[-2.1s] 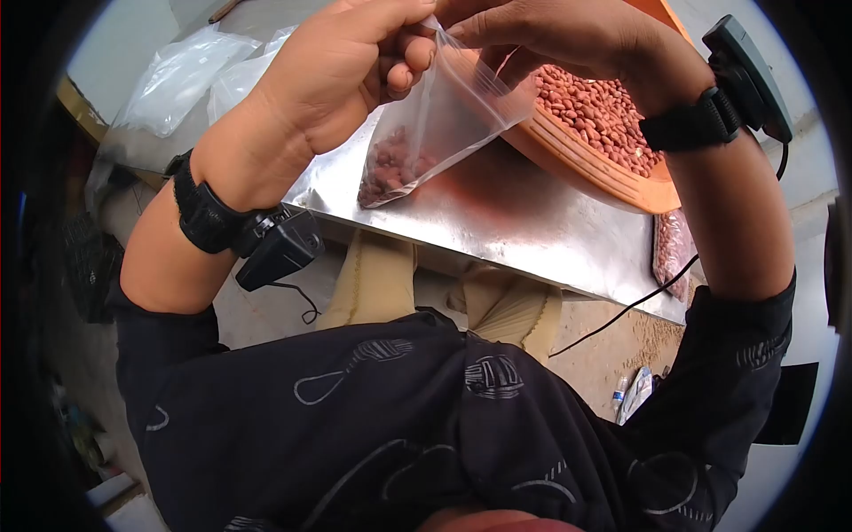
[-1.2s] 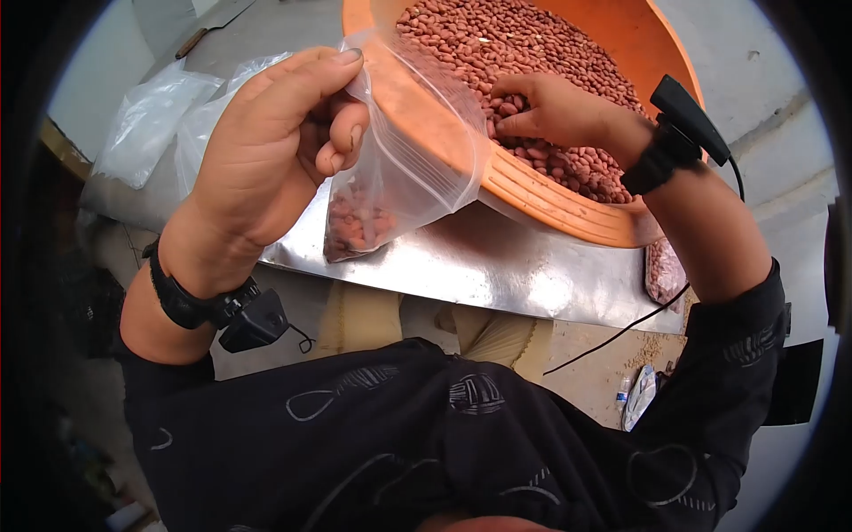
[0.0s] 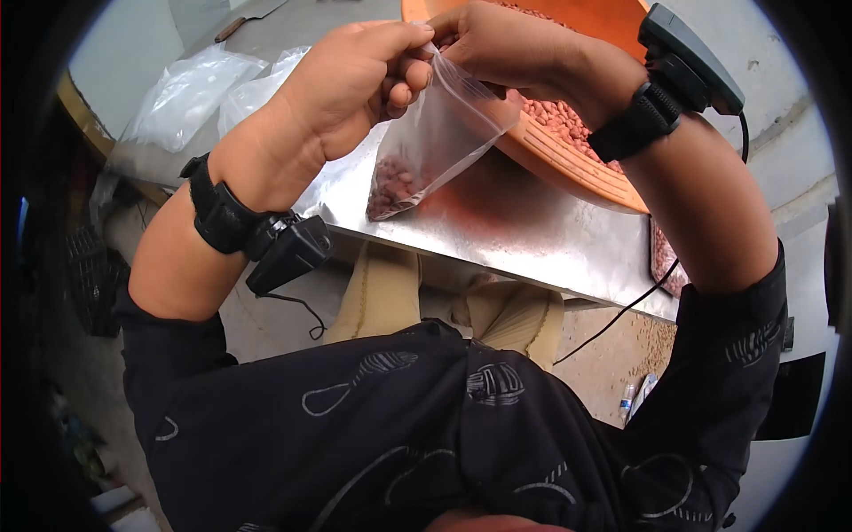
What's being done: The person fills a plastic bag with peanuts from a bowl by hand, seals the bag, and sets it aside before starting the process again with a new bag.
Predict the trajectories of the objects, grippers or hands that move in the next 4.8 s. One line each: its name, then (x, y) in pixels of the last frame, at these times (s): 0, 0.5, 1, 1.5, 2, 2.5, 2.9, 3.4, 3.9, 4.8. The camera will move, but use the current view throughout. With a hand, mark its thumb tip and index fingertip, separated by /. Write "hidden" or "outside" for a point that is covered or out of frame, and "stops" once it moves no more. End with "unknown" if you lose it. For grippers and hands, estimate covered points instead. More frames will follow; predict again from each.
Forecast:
clear zip bag with peanuts: (433, 140) (449, 117) (458, 91) (460, 96) (453, 107) (443, 127) (443, 112) (455, 106) (441, 109) (437, 120)
left hand: (425, 28)/(428, 52) (415, 32)/(412, 59) (406, 31)/(407, 57) (416, 30)/(416, 57) (423, 28)/(427, 52) (425, 30)/(426, 56) (394, 14)/(401, 38) (404, 34)/(411, 57) (399, 47)/(396, 72) (408, 22)/(415, 41)
right hand: (431, 69)/(423, 73) (534, 41)/(533, 47) (567, 79)/(575, 77) (519, 107)/(515, 97) (519, 22)/(520, 34) (430, 65)/(415, 70) (518, 33)/(513, 41) (563, 149)/(549, 126) (585, 125)/(582, 121) (459, 33)/(447, 42)

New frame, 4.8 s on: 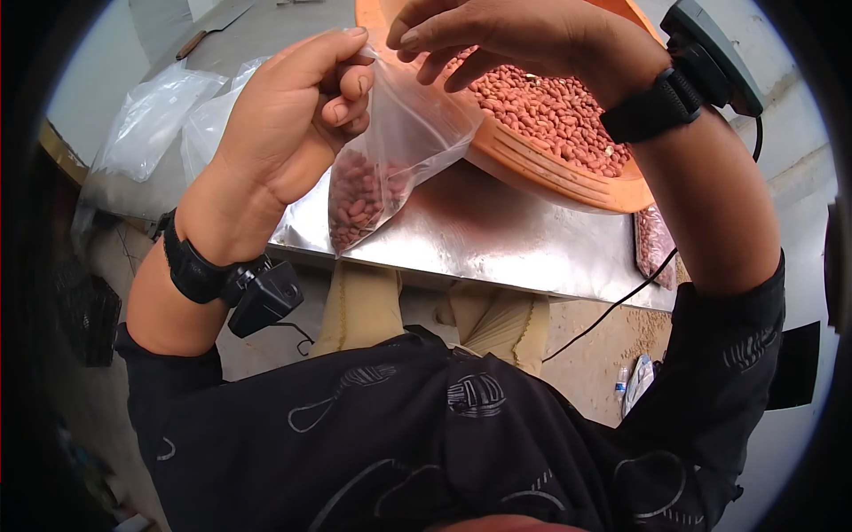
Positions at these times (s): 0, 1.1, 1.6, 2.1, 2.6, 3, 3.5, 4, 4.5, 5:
clear zip bag with peanuts: (395, 146) (411, 127) (392, 148) (394, 161) (401, 130) (395, 108) (371, 92) (372, 109) (381, 155) (379, 177)
left hand: (354, 34)/(364, 56) (343, 43)/(356, 70) (350, 43)/(344, 77) (351, 46)/(357, 72) (319, 56)/(316, 94) (315, 56)/(320, 93) (304, 58)/(313, 94) (320, 51)/(326, 85) (363, 43)/(361, 73) (359, 48)/(361, 80)
right hand: (415, 40)/(404, 49) (465, 95)/(457, 79) (475, 39)/(466, 39) (377, 89)/(372, 78) (602, 137)/(601, 120) (555, 110)/(548, 88) (463, 40)/(473, 28) (485, 44)/(487, 46) (447, 28)/(451, 36) (379, 64)/(378, 77)

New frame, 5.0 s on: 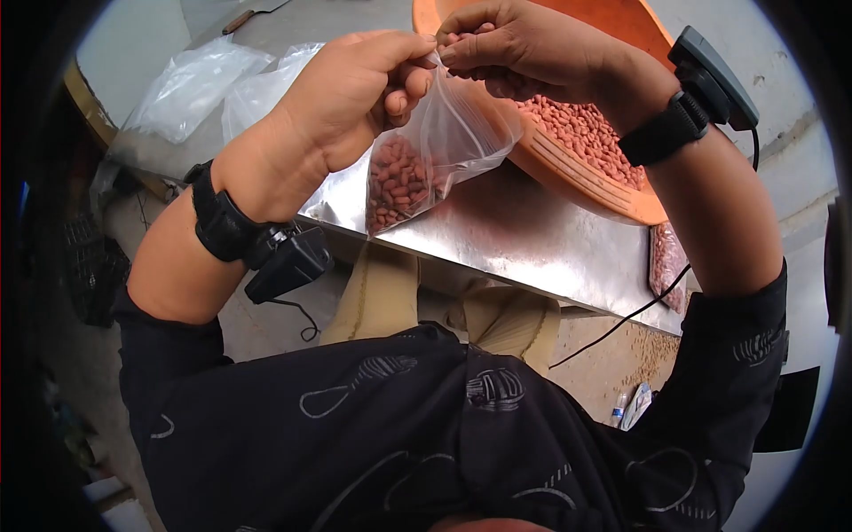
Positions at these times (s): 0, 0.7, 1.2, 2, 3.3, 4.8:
clear zip bag with peanuts: (433, 149) (440, 131) (447, 92) (436, 110) (443, 112) (425, 142)
left hand: (430, 36)/(428, 63) (398, 46)/(401, 71) (388, 42)/(386, 73) (407, 36)/(409, 65) (391, 49)/(393, 79) (400, 43)/(403, 69)
right hand: (443, 54)/(439, 65) (563, 58)/(561, 61) (568, 97)/(576, 98) (522, 52)/(522, 54) (588, 149)/(591, 128) (425, 73)/(425, 81)

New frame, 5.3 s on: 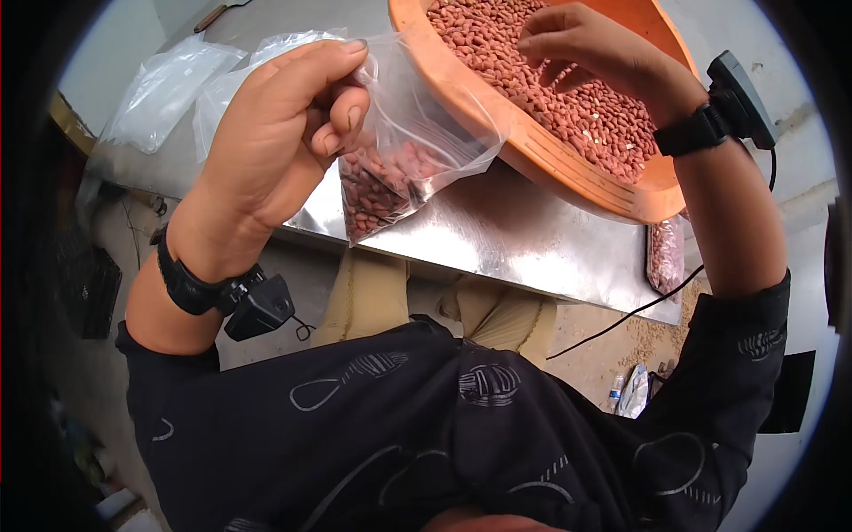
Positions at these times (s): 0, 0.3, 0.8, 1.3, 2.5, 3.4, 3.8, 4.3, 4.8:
clear zip bag with peanuts: (410, 144) (413, 113) (419, 105) (411, 129) (398, 97) (393, 104) (395, 143) (381, 139) (382, 100)
left hand: (352, 43)/(352, 77) (341, 46)/(344, 83) (359, 39)/(367, 78) (369, 37)/(373, 71) (324, 54)/(323, 92) (337, 36)/(349, 67) (351, 39)/(350, 73) (323, 55)/(329, 91) (327, 58)/(336, 92)
right hand: (520, 52)/(521, 50) (573, 147)/(556, 96) (459, 46)/(462, 36) (506, 16)/(504, 16) (504, 114)/(478, 50) (547, 56)/(546, 56) (427, 67)/(442, 79) (484, 34)/(476, 15) (475, 70)/(460, 57)

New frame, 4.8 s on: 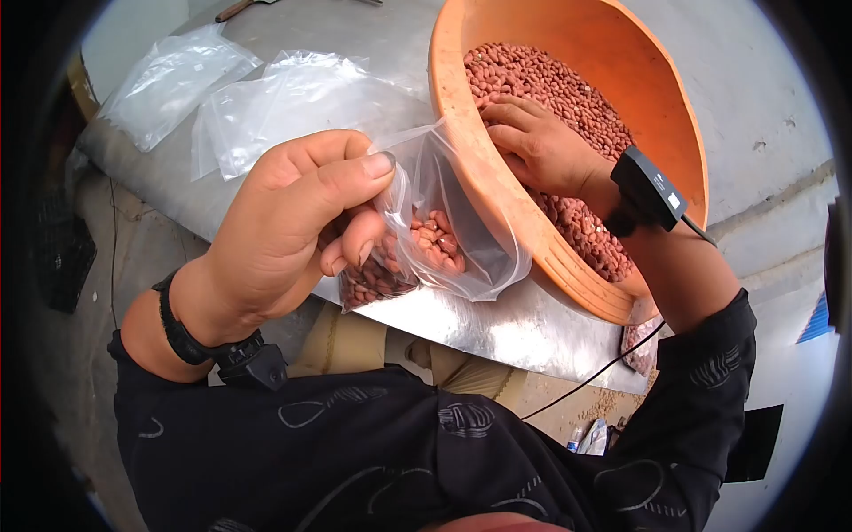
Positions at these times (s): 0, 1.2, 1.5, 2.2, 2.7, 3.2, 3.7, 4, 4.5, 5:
clear zip bag with peanuts: (433, 226) (431, 268) (431, 284) (446, 235) (443, 205) (455, 243) (442, 268) (436, 281) (439, 278) (442, 229)
left hand: (377, 156)/(380, 200) (427, 145)/(415, 189) (423, 157)/(426, 195) (375, 159)/(383, 208) (366, 142)/(369, 183) (412, 146)/(410, 192) (427, 148)/(417, 193) (425, 153)/(421, 190) (404, 150)/(398, 187) (350, 139)/(352, 188)
right hand: (500, 150)/(489, 133) (548, 114)/(530, 111) (435, 192)/(431, 174) (523, 108)/(520, 95) (520, 110)/(523, 104) (571, 132)/(576, 136) (594, 87)/(594, 112) (461, 167)/(469, 196) (461, 199)/(448, 188) (516, 192)/(498, 168)

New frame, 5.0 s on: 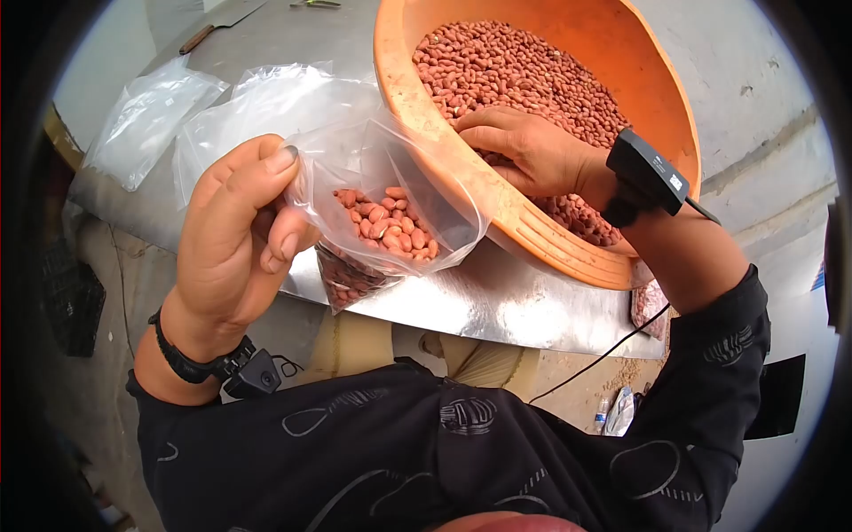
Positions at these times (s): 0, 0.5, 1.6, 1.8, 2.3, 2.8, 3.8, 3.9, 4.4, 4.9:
clear zip bag with peanuts: (383, 215) (382, 208) (366, 277) (376, 261) (399, 214) (393, 216) (369, 276) (374, 273) (395, 239) (401, 225)
left hand: (278, 147)/(286, 192) (284, 145)/(292, 183) (303, 136)/(299, 191) (290, 163)/(290, 209) (302, 156)/(305, 204) (302, 154)/(309, 205) (310, 150)/(311, 198) (307, 161)/(305, 209) (301, 164)/(307, 215) (311, 149)/(309, 204)
right hand: (485, 166)/(462, 145) (550, 119)/(551, 114) (397, 186)/(388, 159) (515, 82)/(507, 76) (486, 151)/(473, 137) (555, 133)/(561, 131) (399, 166)/(410, 167) (469, 99)/(483, 108) (508, 187)/(491, 172) (566, 135)/(573, 134)

